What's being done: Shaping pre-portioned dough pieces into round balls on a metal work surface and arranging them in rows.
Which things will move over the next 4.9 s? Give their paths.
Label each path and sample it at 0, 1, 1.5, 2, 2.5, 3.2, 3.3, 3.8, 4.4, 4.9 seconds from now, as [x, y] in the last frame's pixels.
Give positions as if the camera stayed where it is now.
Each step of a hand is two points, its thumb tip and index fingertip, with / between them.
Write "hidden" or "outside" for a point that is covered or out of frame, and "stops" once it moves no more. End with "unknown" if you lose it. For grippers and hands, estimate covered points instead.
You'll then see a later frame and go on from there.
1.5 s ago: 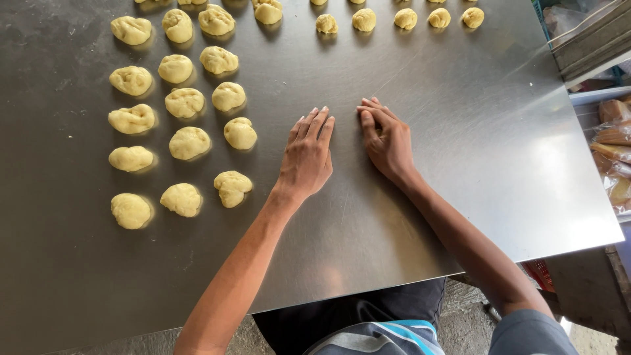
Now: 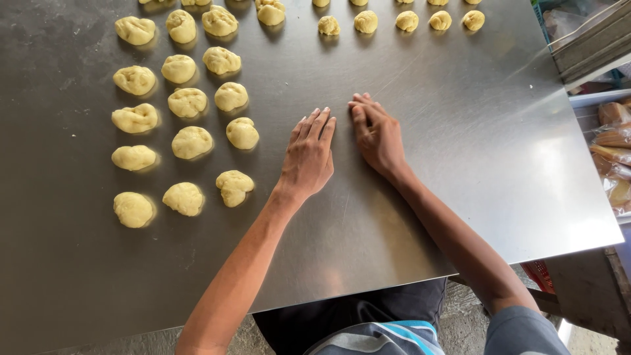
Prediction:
right hand: [355, 107]/[349, 103] [340, 133]/[337, 117] [363, 114]/[361, 103] [356, 154]/[353, 136] [350, 134]/[347, 117] [345, 141]/[341, 122] [353, 153]/[349, 134] [350, 112]/[348, 99] [378, 117]/[375, 105] [363, 149]/[360, 134]

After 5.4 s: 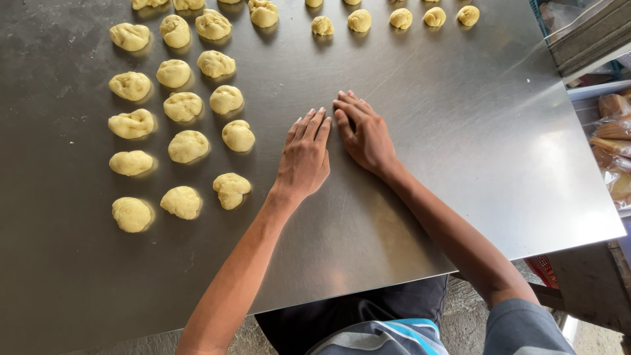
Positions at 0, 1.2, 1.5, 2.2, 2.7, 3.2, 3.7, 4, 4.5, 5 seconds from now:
right hand: [336, 112]/[333, 100] [367, 115]/[365, 104] [336, 109]/[333, 95] [337, 105]/[335, 95] [361, 100]/[358, 92] [355, 132]/[351, 119] [331, 104]/[326, 92] [351, 137]/[348, 120] [326, 108]/[320, 96] [367, 99]/[363, 89]

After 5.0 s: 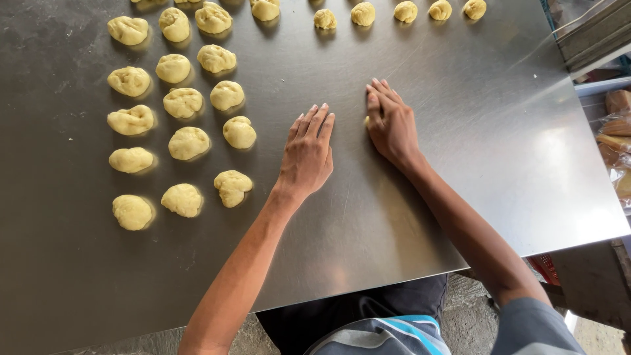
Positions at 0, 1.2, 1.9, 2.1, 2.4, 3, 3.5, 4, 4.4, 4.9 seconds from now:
small yellow dough ball: [368, 122] hidden hidden [368, 143] [368, 140] [368, 133] hidden hidden hidden hidden
right hand: [370, 96]/[366, 85] [347, 134]/[341, 116] [338, 120]/[332, 102] [368, 132]/[363, 117] [353, 90]/[348, 81] [370, 116]/[364, 102] [348, 136]/[343, 117] [348, 94]/[343, 83] [370, 127]/[365, 113] [344, 110]/[338, 95]

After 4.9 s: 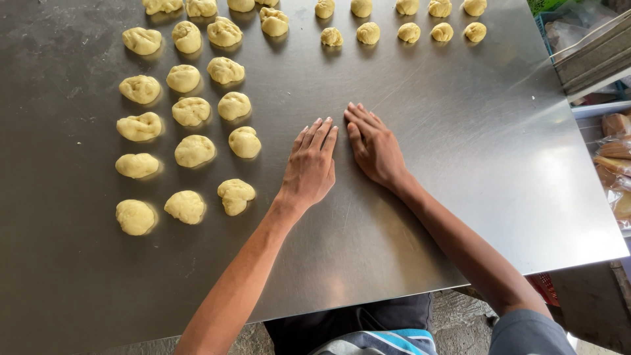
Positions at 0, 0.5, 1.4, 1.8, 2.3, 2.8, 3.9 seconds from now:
right hand: [349, 124]/[343, 109] [378, 121]/[373, 107] [362, 105]/[358, 93] [366, 143]/[360, 127] [346, 112]/[341, 100] [372, 121]/[369, 111] [336, 117]/[332, 102]

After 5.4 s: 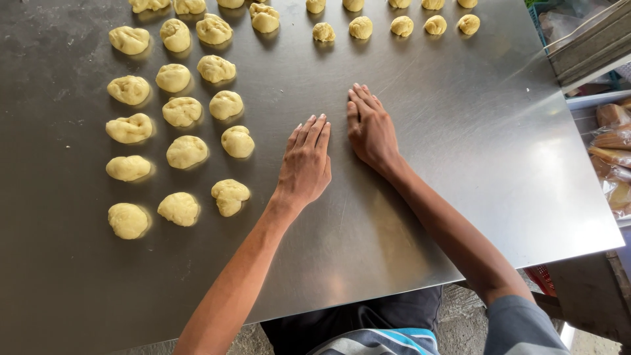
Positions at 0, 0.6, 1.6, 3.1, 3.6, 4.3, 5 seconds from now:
small yellow dough ball: hidden hidden [373, 174] [445, 85] [467, 45] [470, 41] [489, 46]
right hand: [349, 104]/[348, 90] [361, 150]/[355, 134] [367, 181]/[366, 161] [433, 88]/[444, 78] [467, 38]/[483, 30] [472, 43]/[474, 34] [481, 48]/[500, 28]

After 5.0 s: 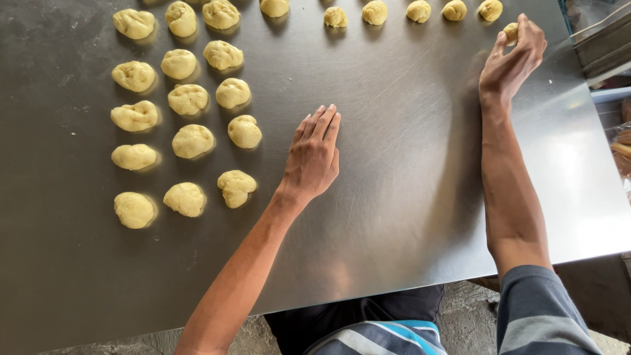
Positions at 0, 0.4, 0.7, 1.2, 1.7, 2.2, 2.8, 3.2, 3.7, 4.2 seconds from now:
small yellow dough ball: [511, 34] [506, 41] [504, 38] [502, 38] stops
right hand: [502, 35]/[524, 13] [497, 40]/[521, 23] [502, 40]/[512, 22] [498, 40]/[516, 19] [502, 39]/[512, 20] [460, 49]/[457, 30] [396, 74]/[387, 64] [322, 73]/[309, 65] [270, 37]/[268, 15] [255, 23]/outside

